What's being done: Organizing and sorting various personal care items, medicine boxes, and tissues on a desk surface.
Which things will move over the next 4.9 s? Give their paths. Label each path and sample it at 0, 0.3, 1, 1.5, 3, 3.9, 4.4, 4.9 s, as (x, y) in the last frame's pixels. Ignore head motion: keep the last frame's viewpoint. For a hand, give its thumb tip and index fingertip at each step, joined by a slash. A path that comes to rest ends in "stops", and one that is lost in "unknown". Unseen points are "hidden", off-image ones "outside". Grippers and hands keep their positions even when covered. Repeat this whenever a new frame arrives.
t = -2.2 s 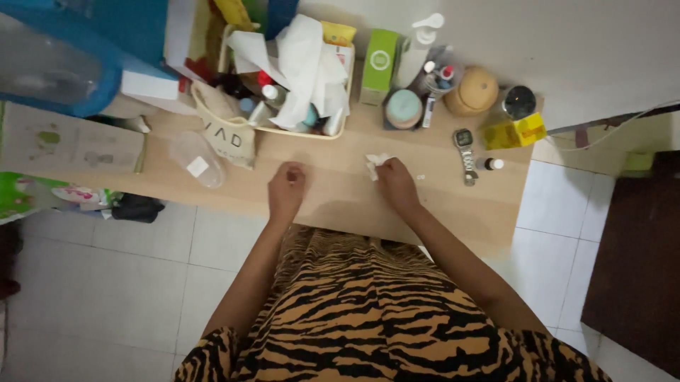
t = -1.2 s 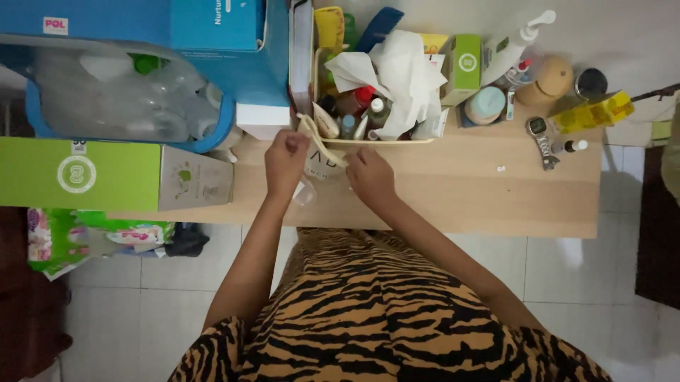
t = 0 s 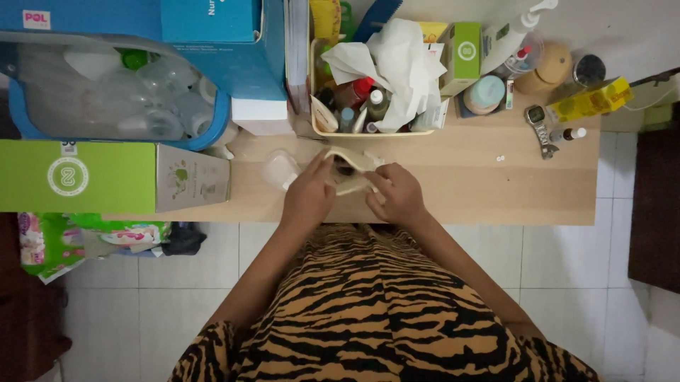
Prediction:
cream drawstring pouch: (348, 172) (342, 188) (349, 197) (352, 196) (356, 203) stops
small crumpled tissue: (374, 159) (375, 165) (378, 179) (380, 188) (380, 188) (390, 179) (380, 172) (380, 172)
metal nail clipper: hidden (312, 137) (307, 143) (333, 154) (411, 152) (458, 159) (583, 112) (577, 40)
left hand: (327, 187)/(332, 155) (320, 209)/(333, 179) (323, 204)/(333, 180) (335, 191)/(332, 187) (408, 154)/(413, 138) (414, 181)/(414, 165) (554, 115)/(556, 105) (559, 46)/(564, 34)
right hand: (368, 186)/(364, 173) (346, 150)/(338, 145) (317, 146)/(319, 151) (339, 165)/(338, 155) (402, 145)/(411, 133) (443, 162)/(448, 144) (572, 112)/(571, 103) (573, 42)/(570, 36)

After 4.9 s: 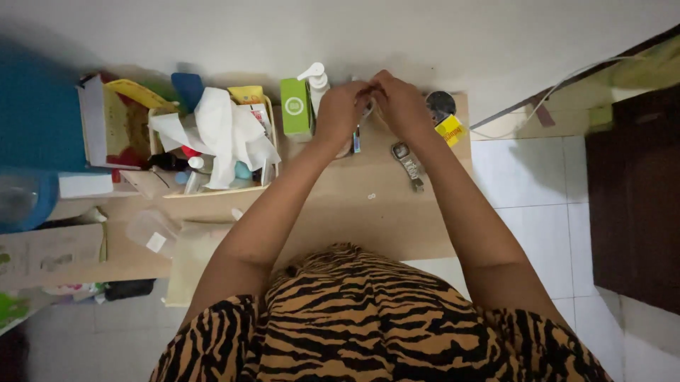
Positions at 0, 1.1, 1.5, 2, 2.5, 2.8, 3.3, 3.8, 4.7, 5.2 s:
cream drawstring pouch: (193, 260) (193, 260) (193, 260) (188, 256) (188, 253) (186, 255) (160, 241) (242, 249) (318, 165) (315, 158)
left hand: (367, 97)/(371, 85) (309, 190)/(303, 179) (203, 314)/(159, 262) (164, 258)/(171, 258) (161, 276)/(158, 274) (165, 276)/(160, 280) (38, 255)/(47, 275) (185, 258)/(189, 272) (307, 151)/(308, 145) (255, 193)/(253, 179)
right hand: (377, 92)/(374, 87) (352, 135)/(353, 131) (250, 251)/(254, 243) (198, 234)/(201, 230) (215, 269)/(219, 240) (209, 257)/(213, 241) (261, 219)/(261, 208) (274, 258)/(267, 228) (312, 156)/(307, 143) (293, 191)/(298, 192)

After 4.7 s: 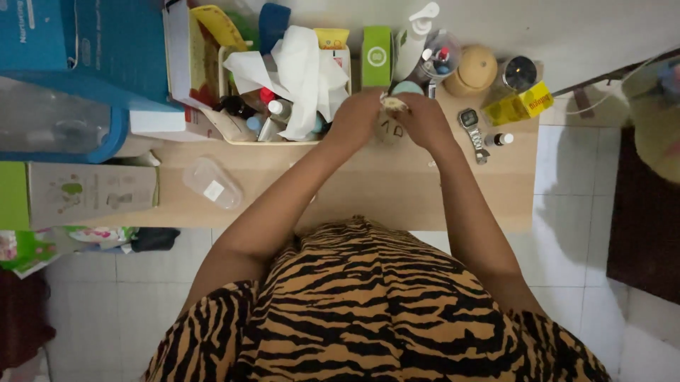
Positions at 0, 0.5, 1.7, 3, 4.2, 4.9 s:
small crumpled tissue: (301, 184) (301, 184) (383, 175) (349, 151) (196, 244) (191, 176)
clear plastic case with white label: (212, 184) (212, 184) (212, 184) (208, 179) (146, 219) (150, 214)
left hand: (388, 106)/(387, 100) (342, 143)/(339, 128) (293, 199)/(282, 172) (240, 175)/(178, 180) (161, 242)/(120, 210) (163, 236)/(126, 204)
right hand: (394, 111)/(388, 97) (365, 147)/(371, 149) (389, 187)/(391, 189) (357, 158)/(362, 151) (189, 219)/(193, 208) (213, 192)/(215, 182)

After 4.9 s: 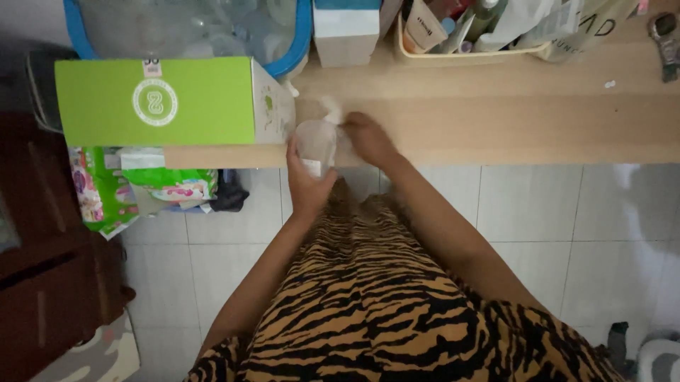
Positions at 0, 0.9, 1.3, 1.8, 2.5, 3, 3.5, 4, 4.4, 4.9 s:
small crumpled tissue: (331, 110) (537, 141) (368, 165) (458, 82) (495, 84) (508, 95) stops
clear plastic case with white label: (314, 146) (330, 134) (360, 121) (371, 112) (494, 110) (590, 117) (651, 124) (671, 116) (659, 119) (659, 119)
bunch of white tissues: (521, 19) (521, 19) (521, 19) (521, 19) (521, 19) (521, 19) (521, 19) (521, 19) (521, 19) outside
left hand: (332, 170)/(290, 135) (349, 154)/(307, 122) (380, 137)/(338, 101) (391, 134)/(350, 96) (506, 136)/(484, 85) (612, 135)/(609, 85) (633, 136)/(658, 105) (631, 141)/(664, 102) (523, 126)/(537, 99) (440, 131)/(444, 115)
right hand: (346, 130)/(344, 121) (536, 155)/(538, 156) (378, 160)/(374, 155) (461, 110)/(473, 97) (497, 98)/(497, 100) (609, 120)/(621, 111) outside outside (614, 58)/(650, 35) outside

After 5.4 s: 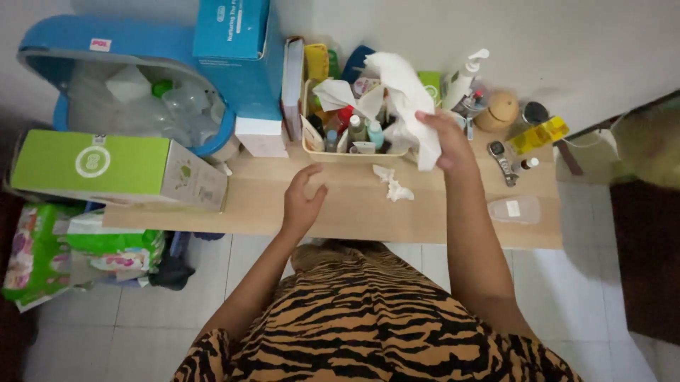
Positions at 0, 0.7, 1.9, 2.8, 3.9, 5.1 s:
bunch of white tissues: (408, 104) (358, 195) (399, 195) stops
white tissue sheet: hidden hidden (316, 192) (317, 181) (276, 194) (272, 189)
white tissue sheet: hidden hidden hidden hidden (325, 181) (296, 180)
left hand: (325, 187)/(321, 168) (337, 205)/(326, 188) (327, 193)/(321, 192) (281, 168)/(280, 172) (312, 213)/(304, 191) (294, 191)/(294, 185)
right hand: (414, 116)/(412, 114) (365, 202)/(371, 190) (330, 193)/(326, 175) (359, 191)/(359, 173) (338, 188)/(335, 185) (306, 188)/(311, 187)

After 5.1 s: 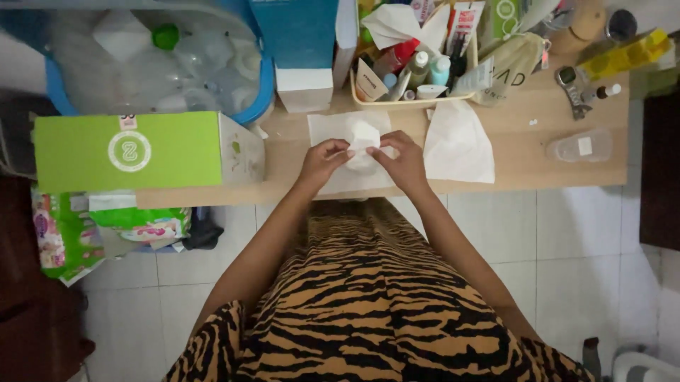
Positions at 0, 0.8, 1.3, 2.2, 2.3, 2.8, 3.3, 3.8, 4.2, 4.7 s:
bunch of white tissues: (458, 144) (458, 144) (458, 144) (458, 144) (458, 144) (458, 144) (458, 144) (438, 139) (407, 152) (383, 160)
white tissue sheet: (362, 143) (393, 184) (377, 160) (361, 117) (361, 117) (367, 115) (374, 128) stops
left hand: (354, 153)/(351, 146) (356, 155)/(343, 139) (331, 158)/(321, 153) (321, 134)/(322, 121) (322, 135)/(322, 120) (343, 150)/(346, 133) (361, 178)/(349, 152) (392, 138)/(383, 134) (406, 142)/(398, 138) (373, 152)/(373, 143)
right hand: (371, 150)/(376, 148) (373, 173)/(374, 139) (393, 157)/(403, 148) (388, 141)/(390, 125) (386, 142)/(389, 125) (363, 149)/(363, 131) (405, 153)/(412, 148) (410, 153)/(415, 150) (374, 182)/(377, 179) (429, 137)/(389, 146)

